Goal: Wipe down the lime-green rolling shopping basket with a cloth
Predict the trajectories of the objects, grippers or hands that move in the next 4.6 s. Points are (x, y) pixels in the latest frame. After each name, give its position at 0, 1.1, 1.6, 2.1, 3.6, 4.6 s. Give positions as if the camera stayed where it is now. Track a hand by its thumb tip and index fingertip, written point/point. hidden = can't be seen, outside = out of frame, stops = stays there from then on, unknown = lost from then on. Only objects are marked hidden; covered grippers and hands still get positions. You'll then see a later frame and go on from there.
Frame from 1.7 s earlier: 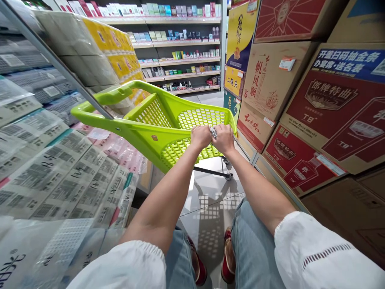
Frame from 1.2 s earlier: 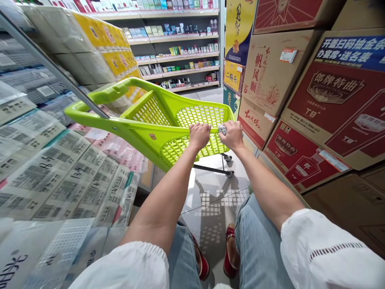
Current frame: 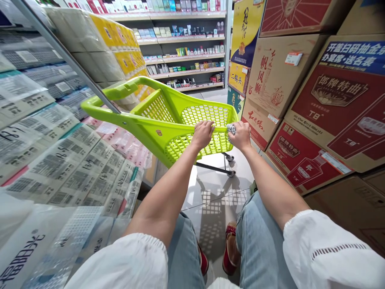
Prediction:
grey-and-white patterned cloth: (232, 128) (217, 147) (221, 136) (218, 144) (215, 140) (205, 133)
left hand: (214, 129)/(215, 128) (211, 143)/(212, 142) (212, 142)/(213, 142) (211, 143)/(212, 143) (200, 146)/(202, 146) (200, 144)/(203, 144)
right hand: (231, 132)/(232, 126) (218, 152)/(215, 149) (220, 140)/(218, 135) (218, 145)/(215, 143) (215, 144)/(213, 139) (206, 136)/(203, 131)

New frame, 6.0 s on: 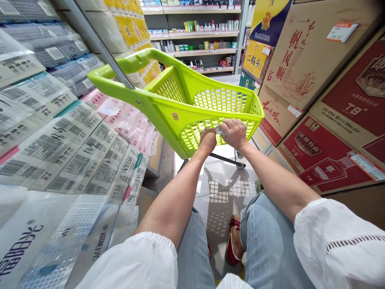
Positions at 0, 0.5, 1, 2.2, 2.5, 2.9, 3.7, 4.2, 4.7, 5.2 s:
grey-and-white patterned cloth: (221, 131) (224, 143) (221, 127) (212, 141) (209, 119) (212, 142) (210, 140) (204, 125) (204, 124) (207, 142)
left hand: (213, 134)/(217, 132) (214, 135)/(218, 130) (213, 135)/(216, 135) (202, 135)/(205, 133) (203, 135)/(206, 134) (202, 136)/(206, 132) (201, 139)/(204, 135) (198, 139)/(202, 137) (198, 138)/(202, 135) (197, 139)/(201, 134)
right hand: (222, 131)/(220, 127) (225, 144)/(221, 141) (221, 131)/(219, 126) (214, 144)/(211, 142) (211, 121)/(208, 115) (215, 144)/(210, 142) (212, 144)/(209, 139) (204, 131)/(202, 125) (205, 125)/(203, 120) (211, 145)/(207, 142)

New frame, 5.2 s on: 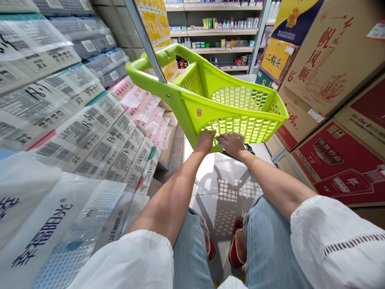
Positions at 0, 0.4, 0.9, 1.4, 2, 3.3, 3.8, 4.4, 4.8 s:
grey-and-white patterned cloth: (221, 140) (219, 123) (218, 132) (215, 141) (214, 122) (210, 126) (211, 145) (208, 134) (207, 123)
left hand: (211, 136)/(215, 131) (211, 136)/(214, 135) (205, 137)/(208, 132) (205, 136)/(208, 131) (206, 136)/(209, 133) (201, 140)/(204, 134) (199, 139)/(204, 134) (200, 140)/(205, 138) (200, 139)/(205, 135)
right hand: (224, 143)/(220, 140) (220, 127)/(217, 122) (219, 138)/(216, 131) (217, 143)/(213, 141) (215, 128)/(211, 124) (211, 129)/(209, 121) (213, 147)/(209, 145) (210, 138)/(207, 135) (208, 125)/(207, 119)

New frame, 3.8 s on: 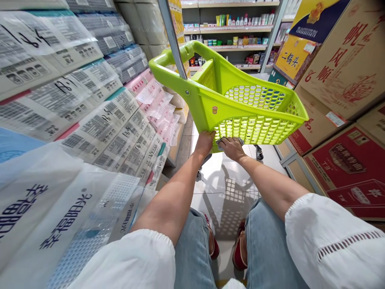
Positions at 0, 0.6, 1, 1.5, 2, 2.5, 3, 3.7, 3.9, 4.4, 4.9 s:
grey-and-white patterned cloth: (222, 144) (220, 133) (220, 122) (221, 141) (215, 121) (221, 140) (220, 135) (213, 119) (212, 109) (216, 85) (230, 96)
left hand: (211, 137)/(215, 133) (211, 138)/(215, 137) (211, 137)/(216, 133) (213, 143)/(217, 138) (213, 144)/(217, 142) (211, 143)/(216, 141) (210, 139)/(213, 137) (206, 124)/(208, 124) (206, 123)/(208, 123) (201, 103)/(201, 95) (210, 86)/(210, 86)
right hand: (224, 146)/(220, 144) (221, 137)/(219, 134) (221, 123)/(220, 117) (223, 145)/(220, 141) (215, 129)/(213, 123) (222, 141)/(219, 137) (221, 141)/(218, 136) (213, 124)/(212, 119) (212, 114)/(211, 105) (212, 97)/(216, 84) (230, 99)/(232, 94)

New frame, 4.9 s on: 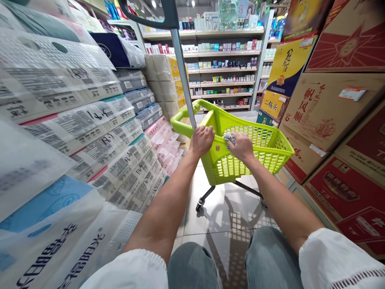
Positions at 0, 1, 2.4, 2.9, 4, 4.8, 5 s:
lime-green rolling shopping basket: (235, 142) (231, 147) (227, 146) (225, 144) (220, 143) stops
grey-and-white patterned cloth: (229, 138) (216, 141) (245, 146) (235, 146) (238, 147) (252, 152) (249, 151)
left hand: (213, 133)/(214, 132) (212, 140)/(212, 142) (227, 141)/(224, 146) (224, 142)/(222, 147) (234, 148)/(233, 151) (232, 146)/(230, 151) (230, 144)/(228, 150)
right hand: (229, 141)/(230, 136) (215, 142)/(217, 138) (242, 148)/(243, 143) (235, 149)/(236, 143) (237, 150)/(237, 145) (249, 150)/(252, 149) (249, 150)/(251, 149)

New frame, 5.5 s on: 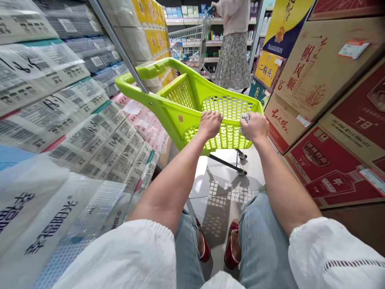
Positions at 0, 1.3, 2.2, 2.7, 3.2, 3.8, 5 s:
grey-and-white patterned cloth: (245, 121) (244, 124) (243, 121) (247, 122) (249, 128) (223, 135) (222, 133)
left hand: (223, 116)/(221, 120) (222, 115)/(220, 120) (234, 117)/(232, 120) (234, 117)/(232, 120) (232, 116)/(231, 120) (214, 124)/(216, 129) (211, 126)/(211, 131)
right hand: (243, 120)/(246, 118) (242, 120)/(245, 119) (242, 122)/(243, 117) (245, 123)/(246, 118) (249, 121)/(250, 122) (220, 131)/(220, 131) (221, 132)/(221, 128)

